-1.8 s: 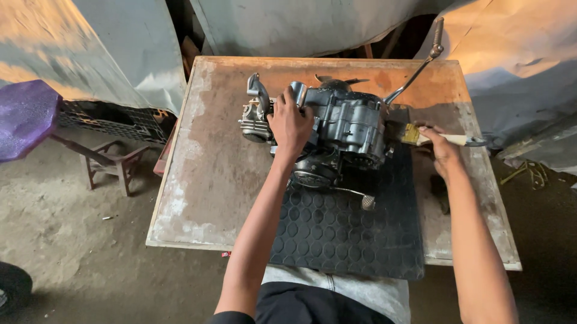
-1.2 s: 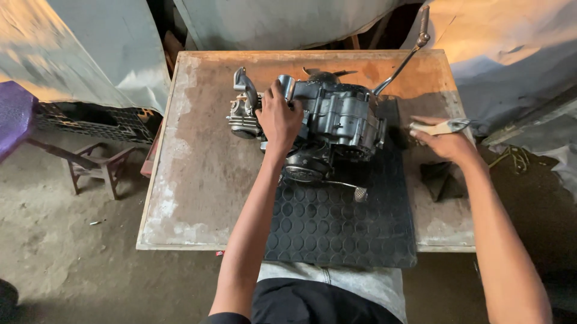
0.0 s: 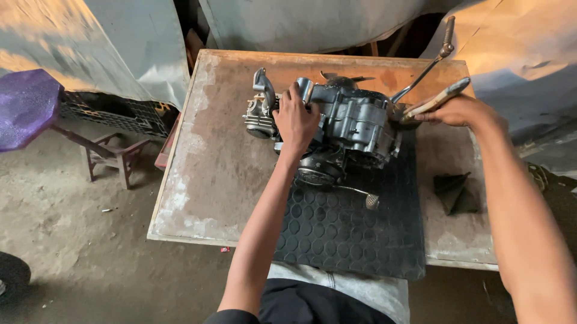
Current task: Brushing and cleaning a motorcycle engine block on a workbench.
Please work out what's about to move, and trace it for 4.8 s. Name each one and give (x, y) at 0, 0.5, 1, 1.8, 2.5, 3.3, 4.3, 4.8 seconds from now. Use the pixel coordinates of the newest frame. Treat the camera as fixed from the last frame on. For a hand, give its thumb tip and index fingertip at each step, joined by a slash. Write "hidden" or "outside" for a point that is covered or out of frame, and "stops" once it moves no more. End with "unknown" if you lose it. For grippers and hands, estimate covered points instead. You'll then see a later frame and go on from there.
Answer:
wooden-handled paintbrush: (431, 103) (427, 93) (444, 127) (440, 160) (433, 153) (426, 186) (415, 186) (417, 174)
right hand: (424, 117)/(421, 114) (412, 106)/(411, 97) (412, 135)/(421, 121) (411, 160)/(416, 148) (402, 151)/(406, 143) (409, 185)/(412, 180) (400, 186)/(404, 179) (392, 169)/(395, 162)

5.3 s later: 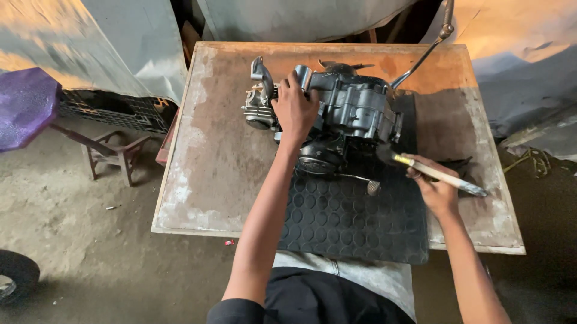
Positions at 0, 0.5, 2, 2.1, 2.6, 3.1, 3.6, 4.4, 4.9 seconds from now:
wooden-handled paintbrush: (430, 171) (427, 164) (388, 172) (398, 161) (386, 166) (391, 162) (397, 160) (387, 166) (387, 161)
right hand: (406, 167)/(409, 158) (407, 161)/(409, 154) (373, 172)/(370, 167) (378, 156)/(376, 151) (372, 160)/(369, 152) (393, 147)/(385, 147) (390, 155)/(385, 154) (376, 163)/(375, 163) (375, 158)/(378, 159)

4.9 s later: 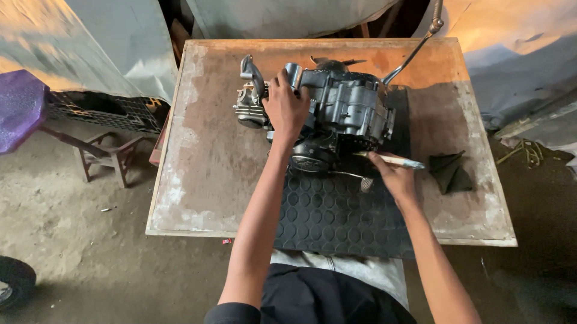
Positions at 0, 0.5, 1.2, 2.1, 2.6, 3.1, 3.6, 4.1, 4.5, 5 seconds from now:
wooden-handled paintbrush: (382, 158) (375, 164) (384, 160) (383, 164) (381, 144) (397, 155) (420, 155) (421, 159) (421, 155) (426, 149)
right hand: (370, 155)/(373, 157) (365, 165)/(366, 167) (365, 151)/(371, 156) (372, 163)/(373, 161) (371, 142)/(370, 138) (387, 152)/(385, 148) (406, 152)/(410, 151) (408, 154)/(410, 152) (405, 150)/(404, 150) (412, 143)/(411, 142)

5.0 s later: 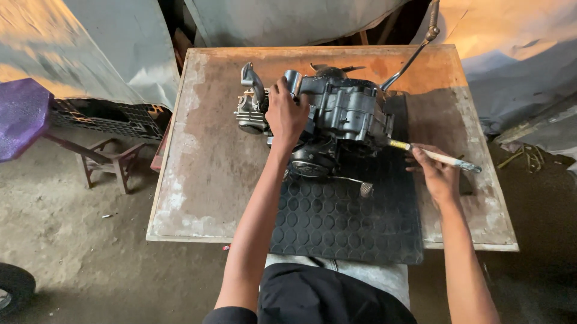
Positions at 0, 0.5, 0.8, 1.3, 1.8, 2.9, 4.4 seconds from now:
wooden-handled paintbrush: (426, 154) (418, 137) (425, 160) (416, 152) (424, 159) (421, 153) (409, 156)
right hand: (411, 148)/(411, 147) (402, 135)/(402, 132) (405, 154)/(413, 155) (414, 143)/(413, 145) (426, 148)/(424, 144) (404, 155)/(405, 142) (386, 159)/(391, 148)

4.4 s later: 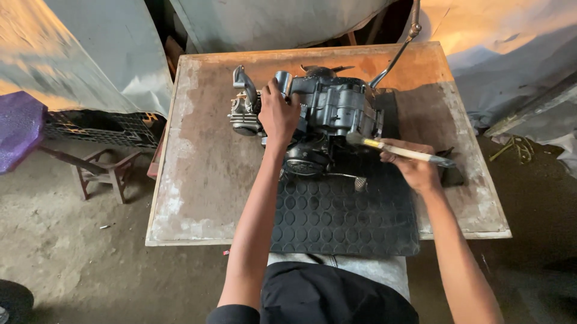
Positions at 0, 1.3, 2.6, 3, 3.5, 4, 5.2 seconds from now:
wooden-handled paintbrush: (399, 151) (399, 156) (395, 153) (403, 164) (407, 162) (390, 156) (317, 57)
left hand: (291, 100)/(276, 82) (289, 100)/(273, 82) (289, 101)/(275, 83) (288, 99)/(274, 81) (290, 101)/(276, 81) (305, 110)/(296, 81) (341, 71)/(328, 72)
right hand: (378, 156)/(382, 144) (379, 157)/(383, 146) (373, 155)/(377, 145) (386, 165)/(389, 157) (391, 161)/(396, 153) (384, 158)/(390, 148) (383, 166)/(386, 165)

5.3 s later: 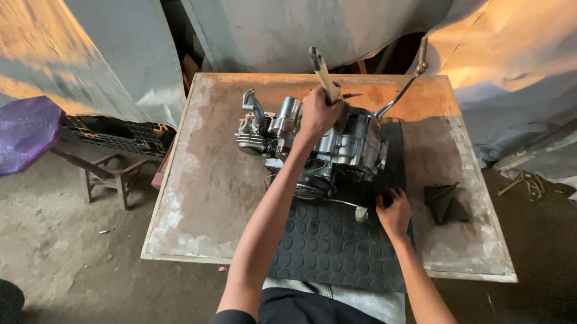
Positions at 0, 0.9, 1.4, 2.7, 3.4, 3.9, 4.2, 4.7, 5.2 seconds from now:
wooden-handled paintbrush: (325, 79) (329, 97) (326, 92) (322, 105) (317, 109) (329, 116) (320, 109) (327, 111) (328, 121)
left hand: (345, 100)/(334, 97) (346, 117)/(336, 104) (338, 106)/(333, 96) (328, 112)/(321, 103) (328, 119)/(317, 118) (333, 129)/(324, 125) (328, 125)/(320, 114) (330, 124)/(322, 120) (327, 141)/(313, 125)

